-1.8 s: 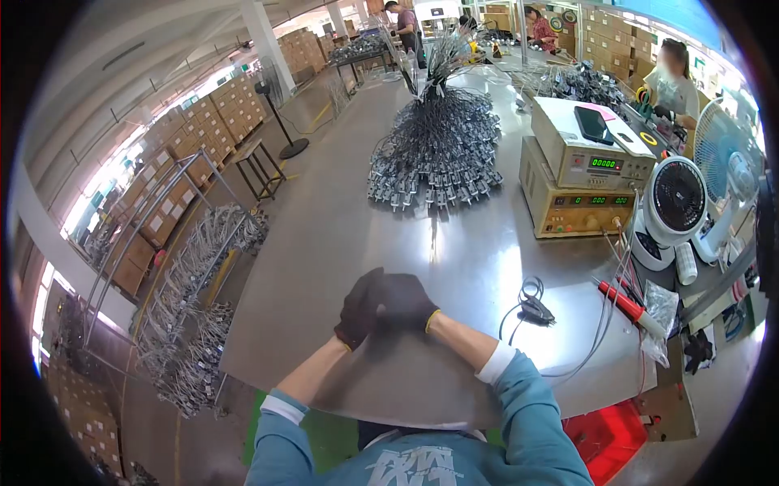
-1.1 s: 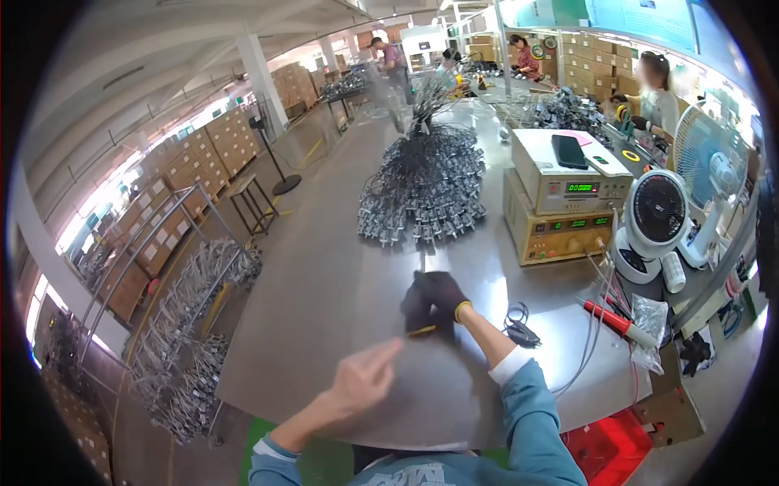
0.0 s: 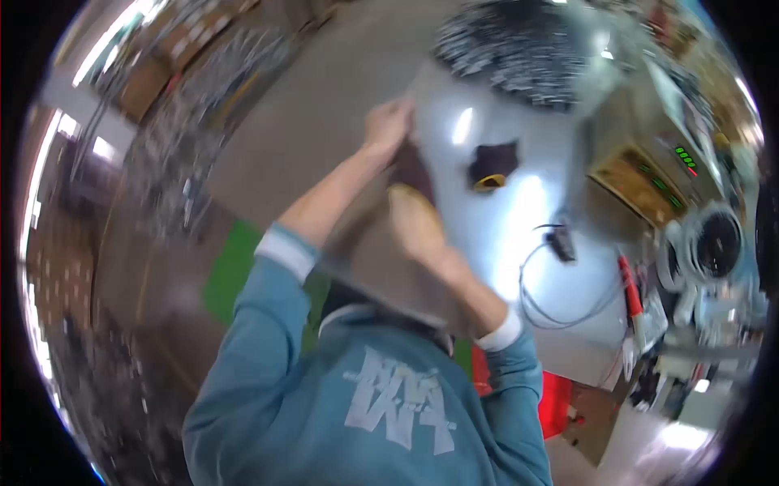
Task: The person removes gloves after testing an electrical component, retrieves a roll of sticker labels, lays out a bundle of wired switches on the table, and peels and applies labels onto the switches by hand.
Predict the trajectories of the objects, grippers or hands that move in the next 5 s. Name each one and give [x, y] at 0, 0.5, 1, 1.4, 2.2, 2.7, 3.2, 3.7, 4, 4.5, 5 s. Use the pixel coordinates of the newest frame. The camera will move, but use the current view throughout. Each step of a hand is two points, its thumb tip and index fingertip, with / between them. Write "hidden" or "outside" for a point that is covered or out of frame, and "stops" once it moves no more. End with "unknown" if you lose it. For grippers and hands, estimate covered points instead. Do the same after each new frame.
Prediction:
dark knit glove with yellow cuff: [410, 174] [383, 167] [389, 143] stops
small metal switch with black wire: hidden hidden [309, 315] [309, 315] [309, 315] [309, 315] [299, 327] [258, 373] [260, 359] [193, 262] [228, 171]
left hand: [403, 96]/[412, 111] [355, 103]/[363, 116] [233, 230]/[246, 232] [268, 292]/[272, 291] [326, 303]/[326, 301] [328, 310]/[328, 306] [314, 310]/[316, 307] [269, 338]/[267, 338] [240, 320]/[238, 320] [148, 259]/[151, 259] [167, 81]/[182, 81]
right hand: [400, 185]/[408, 165] [351, 179]/[346, 127] [346, 150]/[310, 135] [235, 192]/[230, 177] [218, 172]/[217, 155] [264, 163]/[238, 145] [234, 179]/[222, 160] [214, 182]/[211, 168] [215, 183]/[209, 167] [215, 203]/[204, 181] [244, 188]/[230, 118]

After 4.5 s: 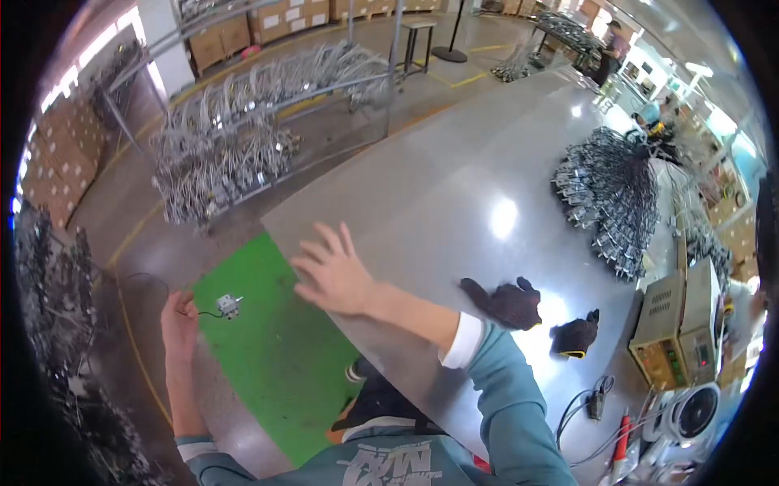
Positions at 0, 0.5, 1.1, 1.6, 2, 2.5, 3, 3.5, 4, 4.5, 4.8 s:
small metal switch with black wire: [228, 306] [384, 311] [580, 379] [584, 393] [568, 381] [561, 384] [568, 373] [568, 371] [567, 372] [568, 373] [566, 385]
black test connector with cable: [596, 403] [596, 403] [596, 403] [596, 403] [596, 403] [596, 403] [604, 400] [602, 380] [601, 387] [596, 384] [613, 396]
left hand: [177, 292]/[180, 292] [386, 173]/[404, 184] [665, 297]/[655, 309] [591, 377]/[599, 313] [563, 410]/[582, 366] [563, 401]/[568, 381] [565, 385]/[569, 361] [573, 386]/[571, 359] [569, 388]/[572, 358] [569, 388]/[573, 360] [563, 395]/[566, 372]
right hand: [304, 288]/[295, 253] [453, 388]/[453, 287] [568, 406]/[590, 352] [587, 412]/[588, 391] [583, 395]/[588, 371] [581, 403]/[592, 383] [599, 396]/[612, 386] [617, 375]/[617, 361] [623, 383]/[621, 369] [618, 380]/[616, 364] [630, 380]/[631, 370]

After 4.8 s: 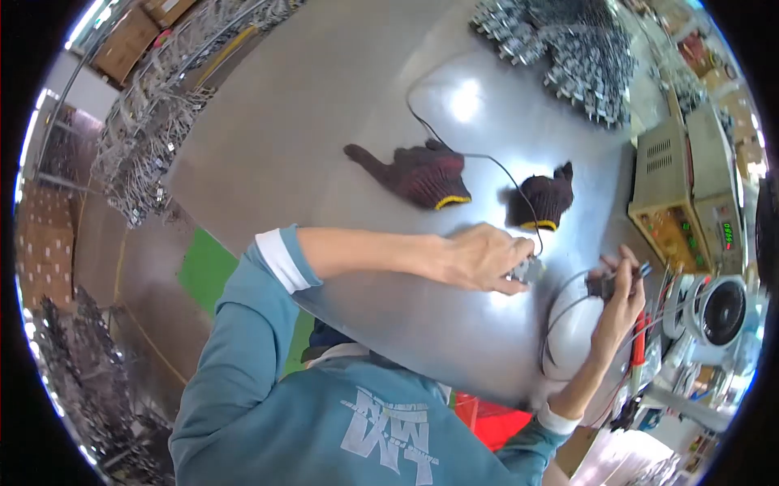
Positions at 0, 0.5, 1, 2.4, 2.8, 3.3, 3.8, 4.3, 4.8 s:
dark knit glove with yellow cuff: [543, 200] [543, 200] hidden [535, 217] [542, 226] [550, 247] stops
small metal switch with black wire: [526, 270] [551, 280] [590, 182] hidden hidden hidden hidden hidden hidden
left hand: [519, 286]/[519, 251] [531, 297]/[547, 258] [543, 225]/[555, 183] [306, 221]/[325, 190] [218, 130]/[227, 103] [237, 112]/[248, 95] [232, 127]/[245, 104] [215, 142]/[225, 111] [146, 289]/[148, 273]
right hand: [621, 263]/[620, 248] [541, 281]/[552, 258] [584, 175]/[582, 164] [504, 273]/[505, 243] [489, 253]/[495, 211] [509, 252]/[499, 225] [504, 262]/[493, 235] [436, 299]/[472, 242] [234, 274]/[252, 226]

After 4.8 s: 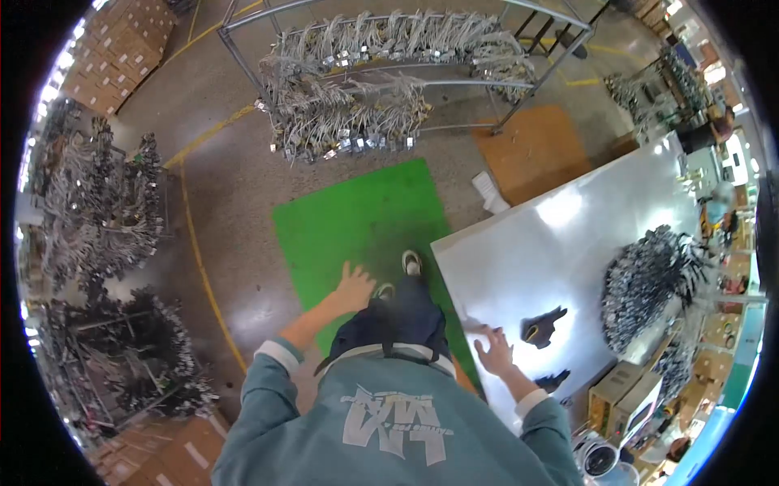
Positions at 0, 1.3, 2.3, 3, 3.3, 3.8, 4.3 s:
white roll of sticker labels: [491, 194] [491, 194] [491, 194] [491, 194] [491, 194] [494, 187] [513, 121]
left hand: [370, 299]/[373, 286] [378, 139]/[389, 141] [489, 117]/[493, 122] [482, 136]/[477, 131] [488, 133]/[486, 129] [489, 130]/[489, 127] [492, 117]/[494, 111]
right hand: [475, 345]/[488, 326] [421, 221]/[426, 220] [515, 158]/[512, 161] [476, 178]/[476, 182] [481, 182]/[484, 185] [483, 178]/[485, 185] [513, 120]/[512, 122]

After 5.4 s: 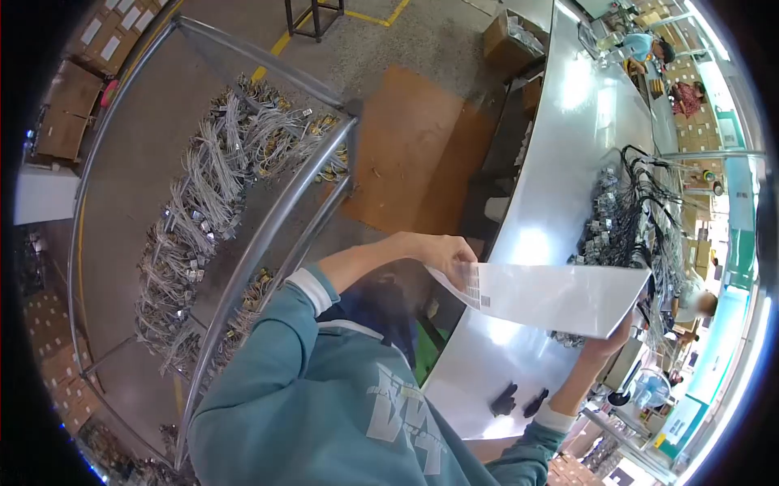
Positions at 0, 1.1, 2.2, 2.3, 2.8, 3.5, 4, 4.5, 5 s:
white roll of sticker labels: [548, 298] [493, 98] [425, 8] [412, 7] outside outside outside outside outside
stool with worn wooden top: [314, 15] [314, 15] [314, 15] [314, 15] [314, 15] [314, 15] [314, 15] [314, 15] outside
left hand: [460, 291]/[472, 279] [500, 102]/[493, 87] outside outside outside outside outside outside outside
right hand: [609, 305]/[624, 289] [517, 234]/[512, 225] [495, 67]/[488, 70] [488, 53]/[482, 56] outside outside outside outside outside

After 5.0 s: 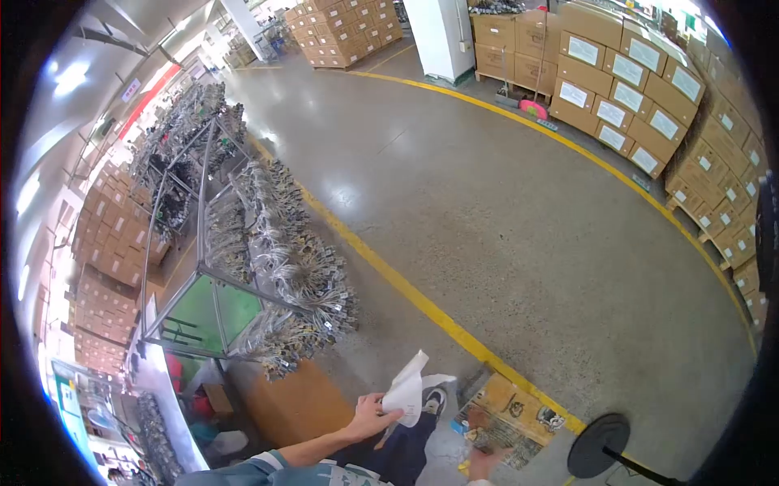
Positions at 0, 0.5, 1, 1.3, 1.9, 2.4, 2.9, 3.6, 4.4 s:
white roll of sticker labels: [407, 391] [410, 397] [379, 408] [349, 423] outside outside outside outside [223, 476]
stool with worn wooden top: [509, 422] [515, 419] [526, 410] [511, 420] [437, 388] [302, 408] [265, 429] [264, 419] [283, 406]
left hand: [400, 411]/[393, 409] [403, 418]/[395, 415] [383, 423]/[376, 426] [353, 438]/[353, 440] outside outside outside outside [223, 480]/[229, 483]
right hand: [514, 445]/[500, 427] [508, 436]/[505, 423] [522, 440]/[526, 429] [505, 442]/[509, 434] [438, 417]/[447, 418] [296, 429]/[303, 423] [247, 429]/[254, 421] [245, 418]/[251, 413] [265, 412]/[278, 417]

